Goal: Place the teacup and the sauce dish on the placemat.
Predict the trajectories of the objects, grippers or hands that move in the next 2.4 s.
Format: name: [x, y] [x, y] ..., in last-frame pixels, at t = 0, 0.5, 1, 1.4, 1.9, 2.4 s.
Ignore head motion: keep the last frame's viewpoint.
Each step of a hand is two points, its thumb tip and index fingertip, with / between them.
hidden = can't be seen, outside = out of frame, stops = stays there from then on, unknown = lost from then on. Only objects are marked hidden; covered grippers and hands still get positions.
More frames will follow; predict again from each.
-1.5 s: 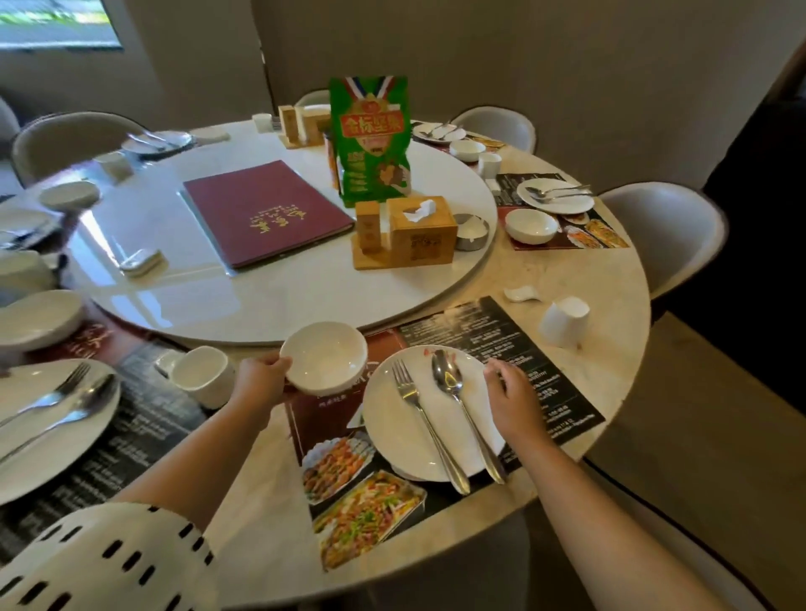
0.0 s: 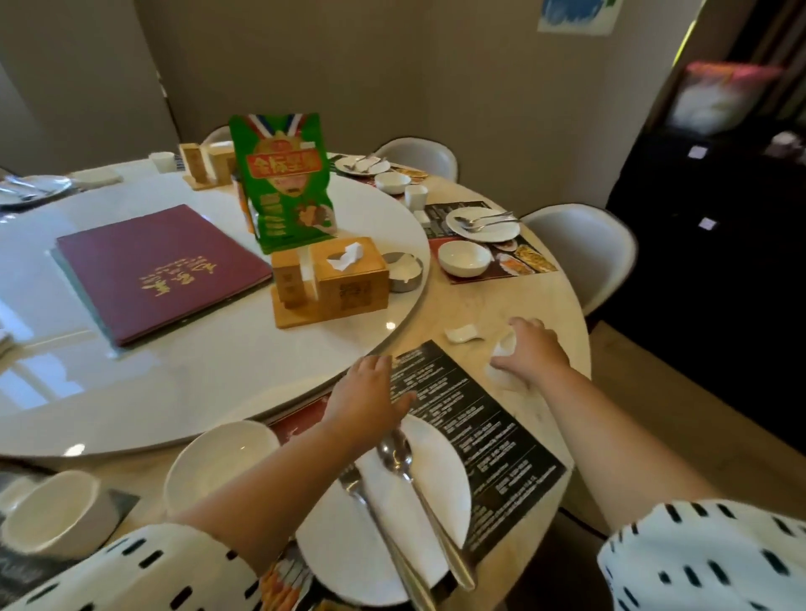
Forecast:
white teacup: [506, 359] [523, 330] [537, 340] [486, 339] [442, 343] [436, 341]
small white sauce dish: [463, 334] [463, 334] [474, 308] [414, 352] [402, 373] [404, 372]
left hand: [418, 388]/[393, 345] [476, 340]/[460, 309] [480, 317]/[470, 299] [426, 366]/[417, 346] [401, 380]/[398, 354] [404, 379]/[395, 363]
right hand: [490, 358]/[512, 320] [507, 328]/[537, 324] [528, 334]/[557, 332] [473, 339]/[496, 322] [422, 353]/[454, 325] [414, 353]/[454, 316]

